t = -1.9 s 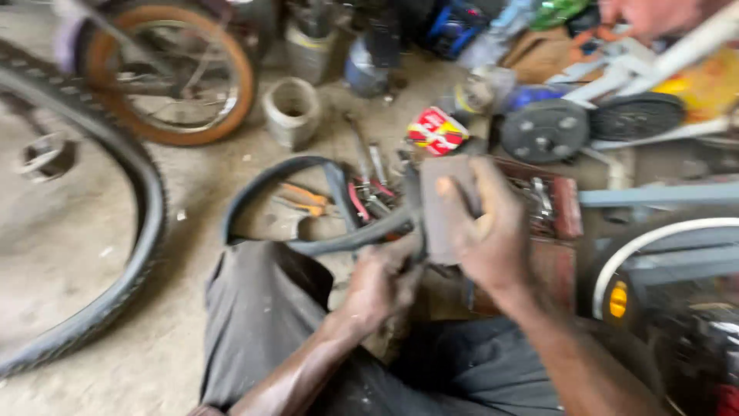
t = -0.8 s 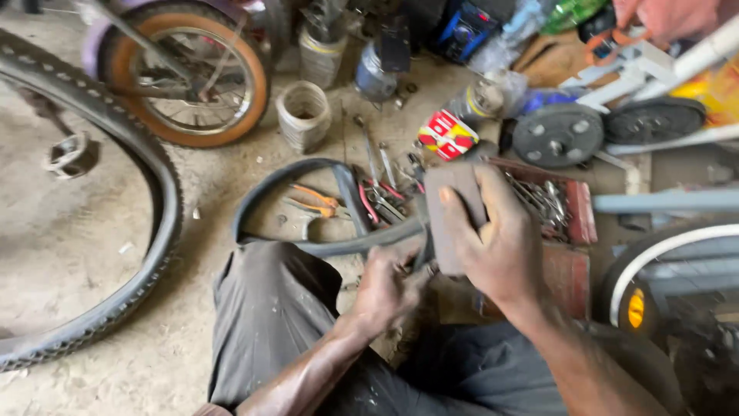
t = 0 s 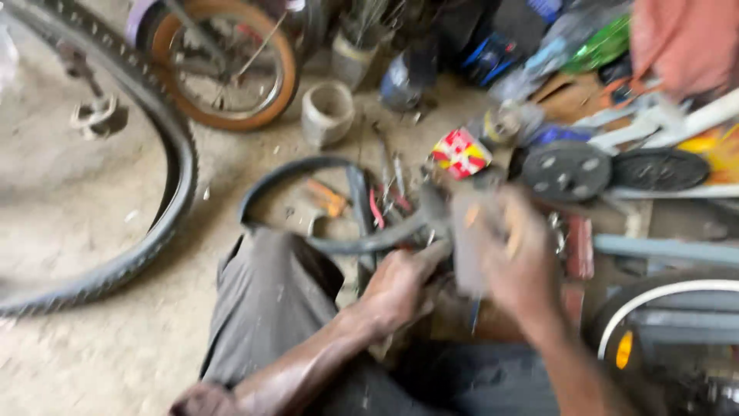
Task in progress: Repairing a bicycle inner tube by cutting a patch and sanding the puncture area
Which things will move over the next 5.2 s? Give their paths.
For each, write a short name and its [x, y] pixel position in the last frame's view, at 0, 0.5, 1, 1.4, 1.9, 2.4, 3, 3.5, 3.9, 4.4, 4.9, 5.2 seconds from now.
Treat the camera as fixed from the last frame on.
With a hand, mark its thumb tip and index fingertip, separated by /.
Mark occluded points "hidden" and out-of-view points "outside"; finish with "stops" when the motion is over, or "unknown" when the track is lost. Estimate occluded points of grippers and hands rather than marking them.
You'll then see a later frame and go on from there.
black bicycle inner tube: [426, 216] [421, 219] [434, 233] [432, 241] [423, 231] [434, 237] [432, 249] [437, 246] [432, 247] [435, 249] [438, 253] [429, 247]
folded gray-brown sandpaper: [476, 240] [471, 257] [488, 211] [474, 256] [462, 210] [477, 246] [481, 250] [481, 223] [475, 238] [482, 263] [484, 224] [468, 255]
left hand: [437, 279]/[437, 271] [430, 275]/[428, 266] [448, 281]/[446, 270] [446, 277]/[455, 261] [438, 274]/[439, 262] [437, 267]/[443, 236] [442, 275]/[447, 254] [454, 267]/[451, 261] [456, 269]/[444, 274] [449, 278]/[450, 274] [446, 278]/[432, 278] [452, 270]/[445, 273]
right hand: [474, 208]/[478, 209] [462, 225]/[467, 219] [480, 188]/[488, 171] [470, 239]/[479, 216] [463, 194]/[475, 188] [468, 223]/[478, 203] [475, 233]/[483, 213] [473, 208]/[484, 201] [470, 218]/[483, 202] [477, 243]/[487, 220] [483, 203]/[499, 191] [472, 223]/[483, 218]

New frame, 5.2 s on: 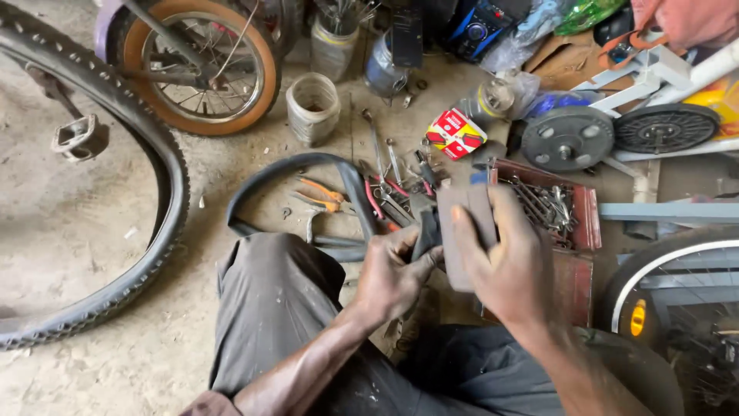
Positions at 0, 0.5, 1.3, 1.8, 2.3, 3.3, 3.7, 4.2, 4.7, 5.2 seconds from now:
black bicycle inner tube: [426, 230] [436, 232] [474, 234] [491, 182] [498, 202] [506, 247] [506, 237] [510, 241] [503, 236] [498, 241]
folded gray-brown sandpaper: [466, 236] [500, 180] [525, 222] [571, 178] [565, 191] [562, 260] [558, 251] [561, 257] [547, 258] [548, 258]
left hand: [450, 252]/[444, 255] [461, 248]/[447, 251] [486, 274]/[490, 227] [511, 244]/[503, 206] [506, 225]/[498, 202] [511, 267]/[519, 258] [511, 266]/[518, 251] [513, 250]/[520, 261] [516, 262]/[514, 260] [507, 260]/[510, 251]
right hand: [470, 203]/[480, 198] [494, 153]/[514, 145] [509, 221]/[503, 187] [509, 189]/[548, 156] [535, 183]/[547, 158] [552, 246]/[567, 223] [551, 238]/[565, 218] [558, 239]/[570, 219] [535, 251]/[544, 228] [540, 246]/[554, 226]

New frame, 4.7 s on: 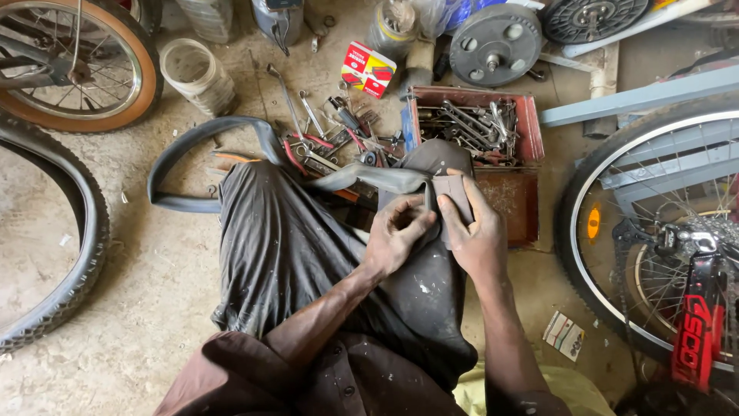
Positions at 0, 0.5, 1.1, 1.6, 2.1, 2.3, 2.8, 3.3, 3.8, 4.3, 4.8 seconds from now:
black bicycle inner tube: [416, 187] [412, 193] [394, 196] [401, 207] [381, 196] [386, 202] [385, 202] [379, 203] [395, 210] [377, 198] [382, 204]
folded gray-brown sandpaper: [453, 206] [454, 205] [438, 191] [450, 211] [420, 214] [414, 168] [426, 224] [408, 195] [429, 195] [416, 214] [405, 183]
left hand: [431, 213]/[431, 211] [423, 212]/[426, 202] [418, 222]/[426, 213] [405, 231]/[411, 219] [399, 230]/[402, 231] [401, 232]/[399, 239] [406, 237]/[403, 241] [405, 239]/[402, 243] [402, 238]/[399, 237] [404, 241]/[400, 231] [402, 244]/[397, 218]
right hand: [440, 200]/[448, 173] [443, 194]/[459, 170] [429, 185]/[443, 164] [432, 200]/[449, 182] [414, 196]/[427, 178] [406, 164]/[416, 142] [407, 203]/[423, 185] [400, 184]/[415, 164] [412, 191]/[425, 169] [399, 204]/[414, 182] [400, 179]/[418, 159]

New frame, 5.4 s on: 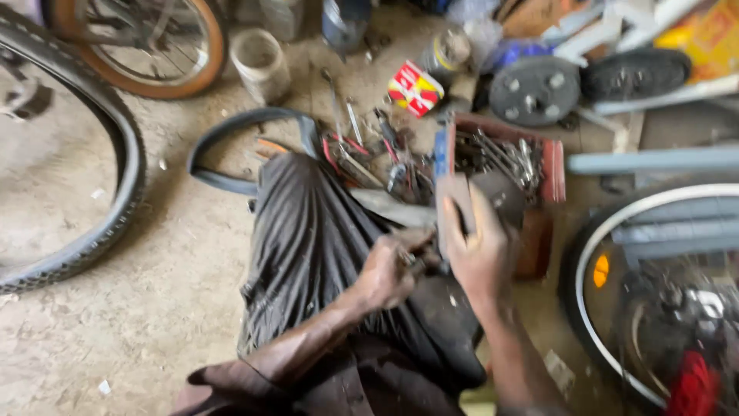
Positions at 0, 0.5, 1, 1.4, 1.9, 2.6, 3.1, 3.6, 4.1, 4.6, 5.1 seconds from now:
black bicycle inner tube: [421, 218] [422, 212] [427, 218] [422, 215] [439, 221] [437, 222] [436, 224] [429, 222] [444, 232] [439, 236] [415, 221]
folded gray-brown sandpaper: [455, 214] [459, 244] [456, 190] [448, 204] [471, 187] [463, 193] [474, 226] [462, 216] [484, 206] [492, 224] [452, 231]
left hand: [433, 257]/[436, 235] [436, 261]/[438, 227] [441, 264]/[441, 240] [439, 259]/[442, 237] [439, 260]/[439, 244] [442, 268]/[443, 236] [438, 262]/[444, 236] [444, 263]/[447, 251] [444, 261]/[442, 250] [431, 257]/[436, 235] [435, 257]/[425, 219]
right hand: [446, 203]/[460, 188] [450, 231]/[465, 213] [450, 184]/[469, 167] [442, 191]/[459, 173] [455, 179]/[474, 158] [452, 187]/[474, 165] [459, 214]/[481, 194] [455, 203]/[476, 186] [470, 198]/[491, 180] [479, 205]/[498, 188] [442, 219]/[458, 210]

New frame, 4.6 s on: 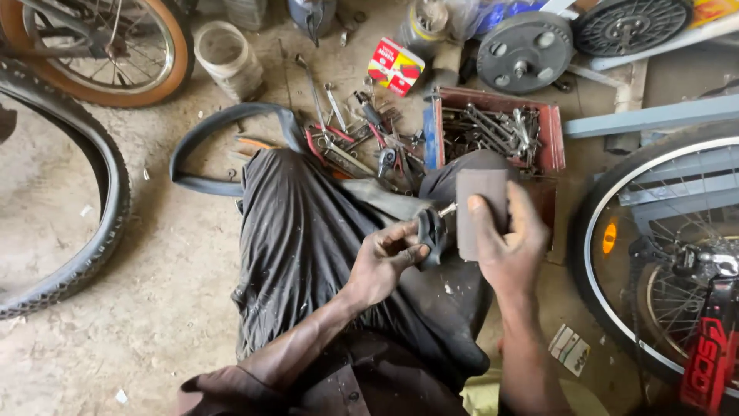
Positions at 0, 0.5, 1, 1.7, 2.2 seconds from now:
black bicycle inner tube: [430, 225] [403, 213] [389, 218] [390, 214] [400, 214]
folded gray-brown sandpaper: [482, 213] [440, 222] [437, 228] [431, 228] [433, 219]
left hand: [423, 248]/[427, 225] [425, 249]/[413, 210] [399, 243]/[391, 215] [406, 246]/[399, 254] [410, 249]/[408, 255]
right hand: [466, 194]/[485, 175] [429, 210]/[446, 200] [430, 217]/[443, 213] [413, 223]/[431, 206] [416, 204]/[426, 176]

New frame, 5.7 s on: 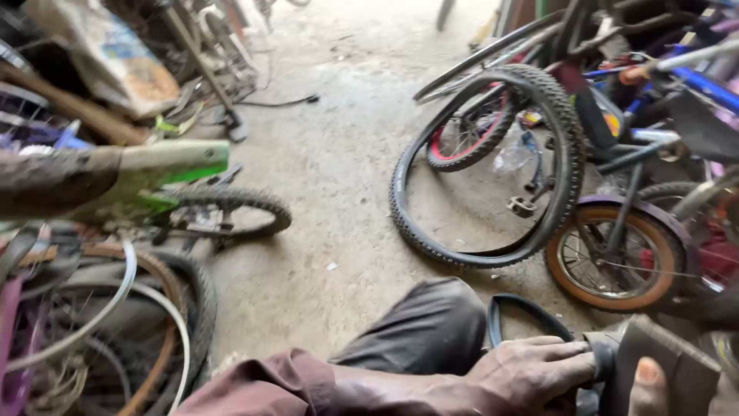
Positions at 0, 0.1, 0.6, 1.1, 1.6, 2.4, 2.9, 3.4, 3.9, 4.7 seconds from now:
black bicycle inner tube: [602, 352] [567, 331] [427, 263] [378, 215] [354, 216] [346, 225] [385, 238] [406, 254] [395, 257] [387, 253]
folded gray-brown sandpaper: [667, 370] [633, 337] [476, 252] [412, 205] [383, 211] [406, 225] [428, 210] [449, 213] [465, 239] [417, 262]
left hand: [569, 394]/[596, 368] [545, 376]/[570, 337] [430, 310]/[436, 265] [377, 241]/[395, 216] [354, 242]/[367, 198] [343, 245]/[358, 218] [366, 272]/[392, 237] [389, 288]/[411, 260] [395, 275]/[408, 255] [397, 274]/[410, 255]
right hand: [722, 376]/[698, 354] [681, 350]/[656, 328] [464, 253]/[482, 226] [404, 209]/[421, 181] [375, 212]/[390, 190] [403, 210]/[397, 201] [416, 207]/[420, 186] [427, 210]/[446, 200] [455, 232]/[461, 211] [411, 246]/[427, 227]

